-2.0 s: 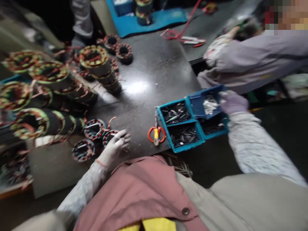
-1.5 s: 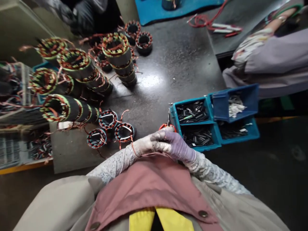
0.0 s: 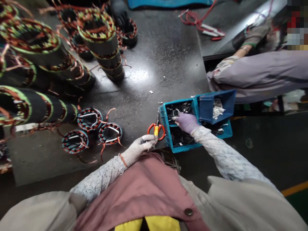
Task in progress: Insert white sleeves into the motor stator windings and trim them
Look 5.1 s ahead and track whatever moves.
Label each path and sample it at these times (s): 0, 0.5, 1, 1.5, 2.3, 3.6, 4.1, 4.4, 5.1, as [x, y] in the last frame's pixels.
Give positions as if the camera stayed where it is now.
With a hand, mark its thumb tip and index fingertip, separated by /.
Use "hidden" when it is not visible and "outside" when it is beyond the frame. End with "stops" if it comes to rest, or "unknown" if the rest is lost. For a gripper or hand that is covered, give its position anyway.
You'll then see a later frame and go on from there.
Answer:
green and black marker pen: [175, 119] [184, 133] [70, 178] [104, 131] hidden [57, 177] [141, 165] [190, 132] hidden
left hand: [155, 144]/[155, 137] [143, 167]/[144, 144] [65, 194]/[83, 174] [47, 172]/[61, 164] [37, 178]/[51, 171] [53, 187]/[65, 175] [137, 173]/[140, 159] [116, 142]/[112, 131] [119, 146]/[117, 133]
right hand: [176, 122]/[175, 121] [172, 132]/[175, 132] [57, 168]/[72, 169] [100, 135]/[106, 134] unknown

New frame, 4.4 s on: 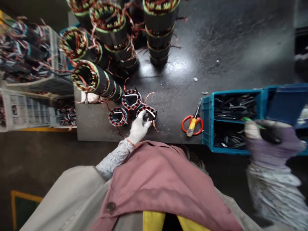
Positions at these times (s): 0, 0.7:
right hand: [239, 123]/[243, 126] [151, 114]/[156, 116]

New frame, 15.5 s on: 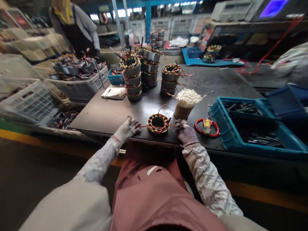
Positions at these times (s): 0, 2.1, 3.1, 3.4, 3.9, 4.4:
copper-wound stator with green insulation: [158, 124] [163, 121] [164, 121] [164, 121] [163, 122] [163, 119]
thin white sleeve: hidden hidden [167, 142] [169, 142] [166, 134] [166, 133]
left hand: [139, 122]/[142, 124] [163, 132]/[166, 126] [164, 131]/[167, 123] [164, 131]/[167, 123] [162, 128]/[163, 118] [165, 128]/[168, 129]

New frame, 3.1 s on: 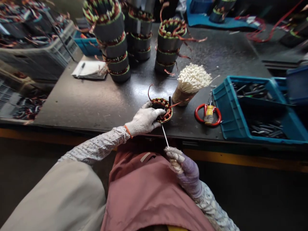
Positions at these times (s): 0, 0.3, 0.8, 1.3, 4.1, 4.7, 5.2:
thin white sleeve: [165, 136] [167, 136] [163, 125] [164, 123] [192, 121] stops
thin white sleeve: hidden hidden hidden hidden [184, 117] [164, 135] [162, 129]
left hand: [161, 123]/[165, 113] [161, 123]/[164, 113] [159, 119]/[161, 106] [163, 120]/[167, 121] [157, 125]/[164, 121] [161, 126]/[165, 116] [162, 122]/[165, 123]
right hand: [171, 157]/[167, 151] [173, 159]/[169, 153] [166, 130]/[165, 125] [162, 125]/[163, 128] [205, 136]/[200, 132] [170, 152]/[166, 148] [164, 133]/[163, 134]

